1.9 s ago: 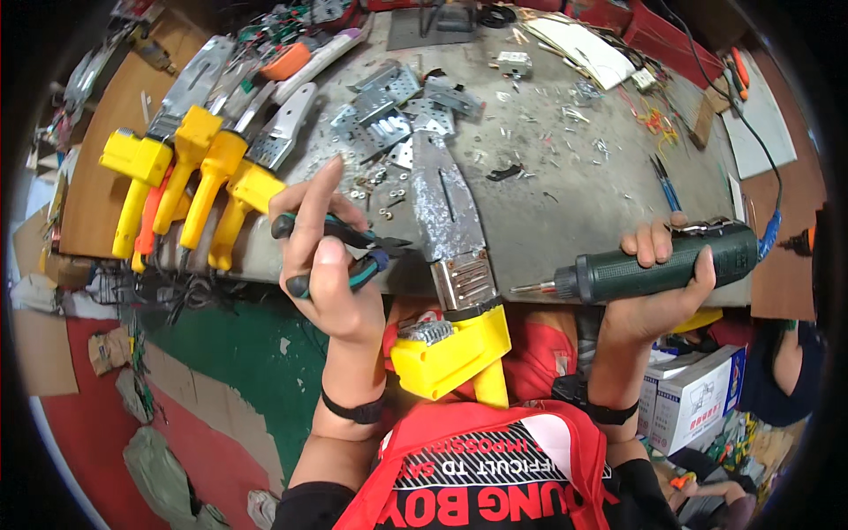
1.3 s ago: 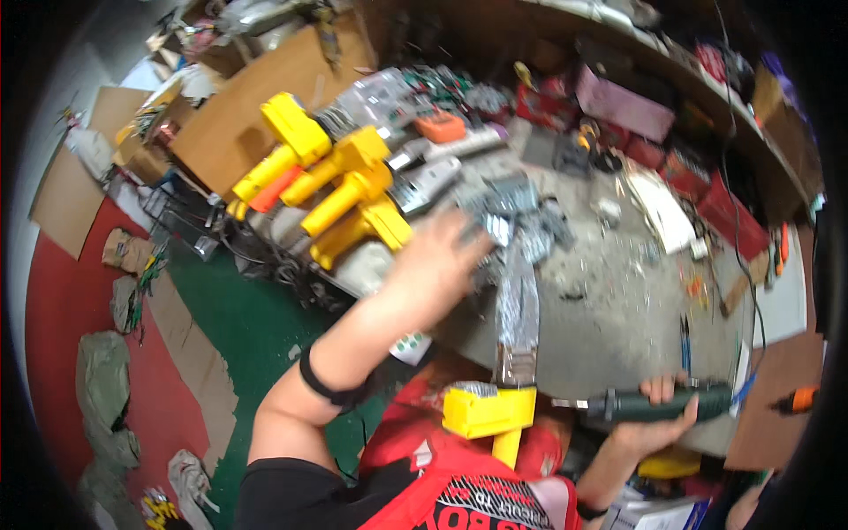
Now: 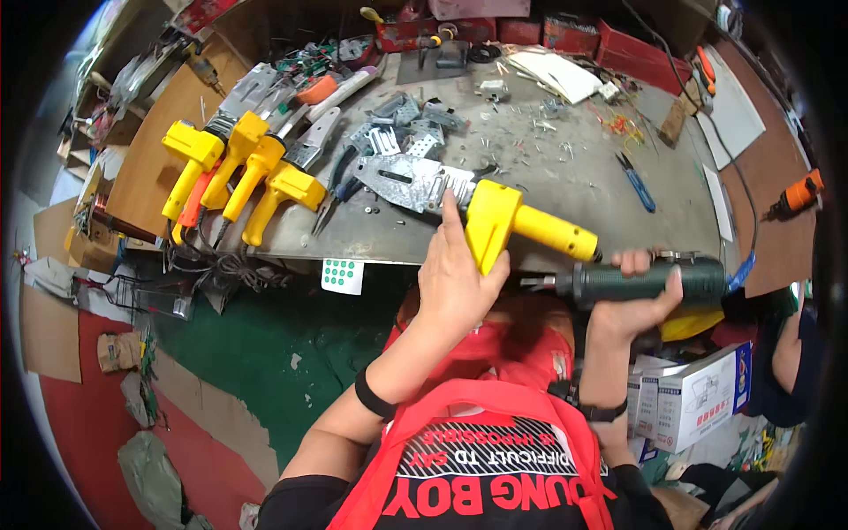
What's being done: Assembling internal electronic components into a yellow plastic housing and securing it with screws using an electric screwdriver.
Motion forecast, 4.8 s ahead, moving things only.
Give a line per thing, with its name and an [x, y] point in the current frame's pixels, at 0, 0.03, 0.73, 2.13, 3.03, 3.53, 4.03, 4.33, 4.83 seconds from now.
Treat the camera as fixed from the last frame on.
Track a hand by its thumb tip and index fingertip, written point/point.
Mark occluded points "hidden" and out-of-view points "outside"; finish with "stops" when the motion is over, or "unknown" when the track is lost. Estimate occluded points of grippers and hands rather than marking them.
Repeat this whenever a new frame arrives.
yellow pipe welder with worn metal plate: [464, 196] [473, 200] [487, 231] [484, 249] [453, 243] [450, 238] [451, 244] [493, 227] [480, 223]
dark green electric screwdriver: [643, 281] [644, 274] [658, 219] [636, 213] [709, 174] [694, 186] stops
orange pneumatic driver with coiled hose: [799, 195] [799, 195] [799, 195] [799, 195] [799, 195] [799, 195] hidden [729, 184] [607, 282]
left hand: [500, 259]/[445, 194] [506, 265]/[451, 197] [479, 247]/[479, 208] [484, 264]/[480, 221] [459, 260]/[458, 217] [467, 253]/[465, 212] [467, 252]/[469, 214] [549, 291]/[559, 195] [562, 343]/[552, 277]
right hand: [680, 273]/[657, 250] [676, 267]/[654, 245] [694, 204]/[676, 191] [671, 188]/[656, 195] [696, 153]/[707, 156] [790, 202]/[803, 225] unknown

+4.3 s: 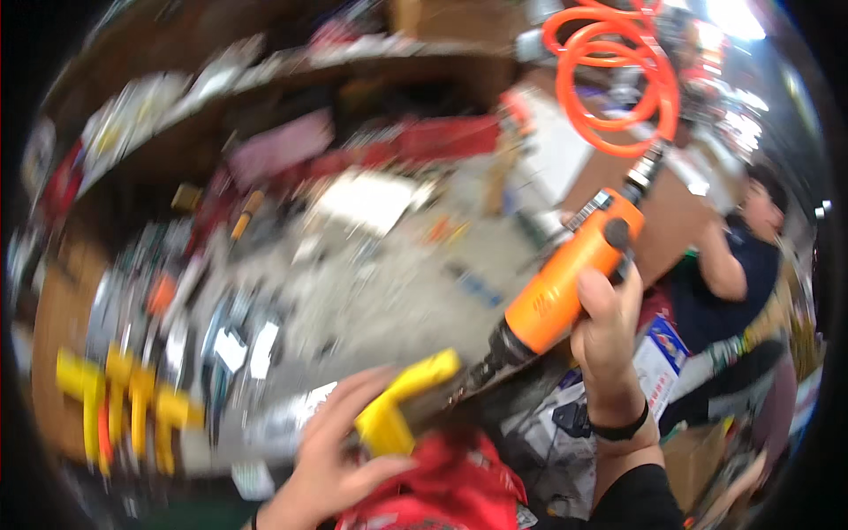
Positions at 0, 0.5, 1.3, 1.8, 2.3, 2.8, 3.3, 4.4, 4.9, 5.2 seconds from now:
orange pneumatic driver with coiled hose: [570, 278] [472, 429] [461, 403] [513, 299] [490, 326] [485, 332] [484, 335] [516, 326] [513, 355] [524, 349]
left hand: [417, 463]/[391, 379] [448, 498]/[416, 447] [437, 477]/[429, 437] [354, 440]/[333, 391] [358, 431]/[337, 386] [359, 435]/[334, 387] [357, 439]/[332, 390] [364, 435]/[341, 390] stops
right hand: [579, 272]/[575, 220] [530, 420]/[498, 373] [472, 384]/[463, 345] [530, 258]/[519, 259] [507, 288]/[500, 287] [504, 291]/[497, 289] [510, 297]/[496, 294] [535, 288]/[522, 289] [535, 319]/[522, 315] [539, 316]/[526, 315]

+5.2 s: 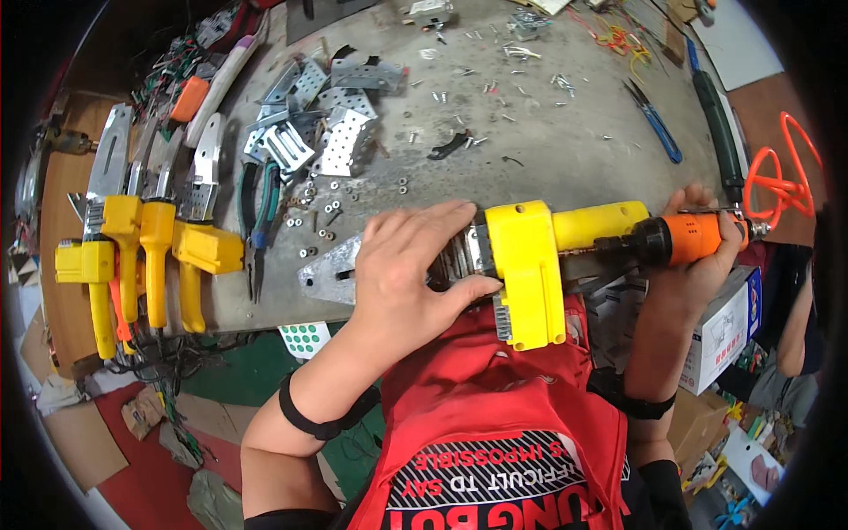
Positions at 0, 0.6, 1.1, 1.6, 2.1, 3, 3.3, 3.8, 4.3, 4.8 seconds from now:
yellow pipe welder with worn metal plate: [474, 250] [472, 249] [464, 247] [458, 247] [455, 247] [473, 254] [470, 253] [467, 244] [445, 253] [446, 252]
orange pneumatic driver with coiled hose: [689, 237] [687, 237] [683, 240] [683, 234] [680, 236] [684, 241] [683, 237] [747, 241] hidden hidden
left hand: [482, 284]/[464, 215] [483, 288]/[464, 216] [484, 294]/[457, 218] [481, 294]/[447, 215] [480, 293]/[443, 216] [486, 293]/[463, 218] [481, 291]/[459, 220] [473, 278]/[457, 208] [457, 276]/[437, 220] [458, 286]/[433, 220]
right hand: [724, 213]/[706, 200] [729, 209]/[709, 188] [725, 220]/[710, 195] [727, 218]/[707, 187] [729, 228]/[707, 195] [720, 219]/[700, 200] [716, 215]/[693, 193] [785, 228]/[768, 191] unknown

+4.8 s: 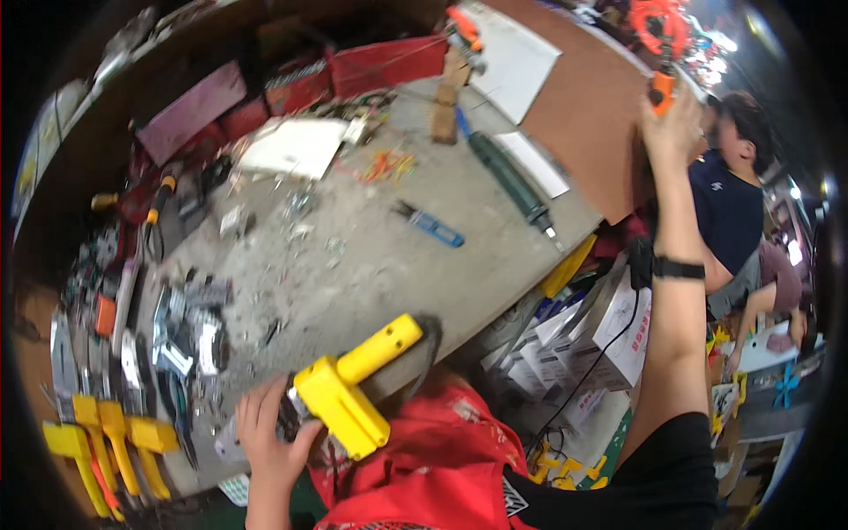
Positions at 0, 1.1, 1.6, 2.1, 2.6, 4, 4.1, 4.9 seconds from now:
yellow pipe welder with worn metal plate: [294, 401] [313, 386] [314, 385] [315, 388] [300, 398] [341, 367] [341, 367] [310, 369]
dark green electric screwdriver: [509, 179] [496, 219] [496, 233] [507, 276] [484, 276] [368, 291] [373, 285] [401, 467]
orange pneumatic driver with coiled hose: [661, 90] [666, 119] stops
left hand: [319, 421]/[280, 381] [404, 351]/[388, 330] [403, 349]/[389, 335] [404, 352]/[391, 339] [392, 387]/[365, 346] [404, 417]/[396, 384] [405, 419]/[399, 383] [369, 419]/[369, 377]
right hand: [645, 90]/[679, 78] [431, 250]/[401, 215] [450, 262]/[404, 211] [476, 300]/[433, 261] [562, 285]/[404, 183] [306, 340]/[295, 281] [309, 322]/[298, 269] outside/[302, 467]

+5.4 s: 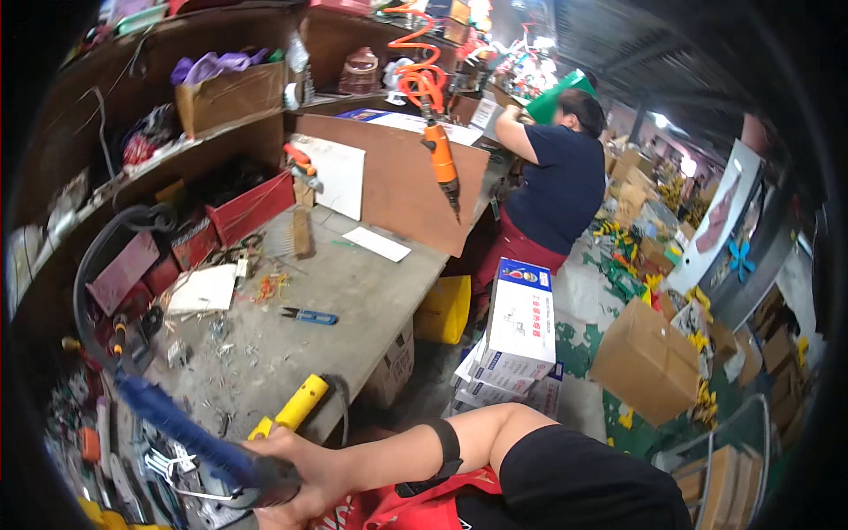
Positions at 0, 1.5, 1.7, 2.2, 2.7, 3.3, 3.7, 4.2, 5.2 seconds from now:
yellow pipe welder with worn metal plate: [261, 435] [303, 395] [306, 393] [303, 396] [298, 402] [263, 456] [261, 458] [252, 470] [253, 471]
dark green electric screwdriver: [258, 480] [250, 416] [253, 412] [259, 433] [259, 436] [274, 348] [361, 245] [368, 276] [368, 276]
left hand: [308, 436]/[303, 399] [325, 474]/[286, 444] [330, 472]/[282, 437] [321, 474]/[279, 440] [316, 485]/[278, 447] [345, 461]/[301, 426] [284, 485]/[235, 448] [273, 500]/[234, 449] [275, 505]/[236, 457]
right hand: [267, 514]/[229, 475] [256, 465]/[233, 428] [254, 463]/[234, 425] [265, 476]/[238, 436] [273, 479]/[238, 442] [262, 352]/[228, 336] [368, 266]/[367, 241] [309, 399]/[280, 367] [302, 444]/[294, 427]

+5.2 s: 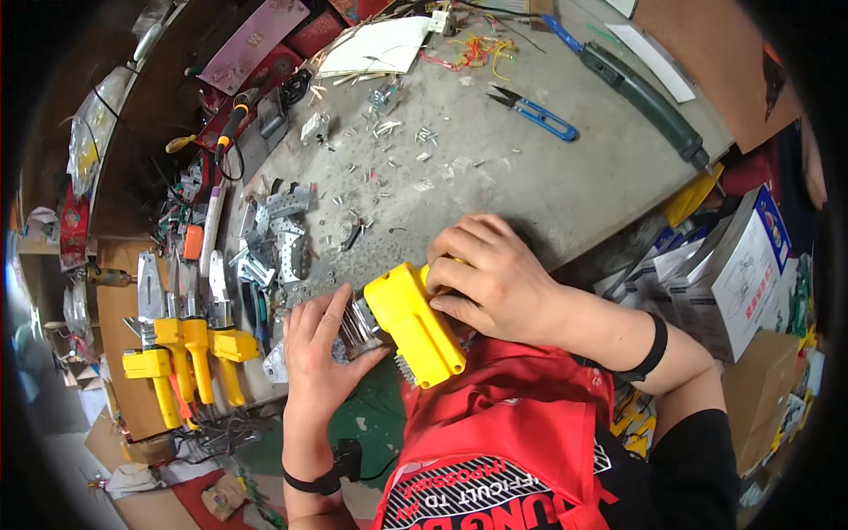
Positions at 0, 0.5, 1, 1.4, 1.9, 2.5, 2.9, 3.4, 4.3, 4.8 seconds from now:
yellow pipe welder with worn metal plate: [362, 315] [379, 302] [353, 321] [353, 321] [353, 321] [353, 321] [344, 302] [366, 317] [369, 310] [362, 310]
small yellow-handled screwdriver: [180, 143] [180, 143] [180, 143] [180, 143] [180, 143] [185, 192] [193, 239] [329, 321] [340, 310] [342, 315]
left hand: [374, 350]/[350, 286] [395, 335]/[361, 273] [292, 315]/[270, 292] [261, 324]/[251, 314] [143, 255]/[135, 236] [202, 139]/[194, 130] [186, 259]/[181, 239] [318, 338]/[318, 318] [331, 325]/[330, 309] [337, 331]/[332, 314]
right hand: [445, 303]/[446, 281] [458, 278]/[457, 260] [369, 484]/[329, 489] [390, 495]/[363, 501] [588, 442]/[584, 460] [631, 243]/[619, 254] [486, 262]/[466, 244] [436, 263]/[452, 247] [433, 240]/[457, 232] [429, 244]/[451, 237]

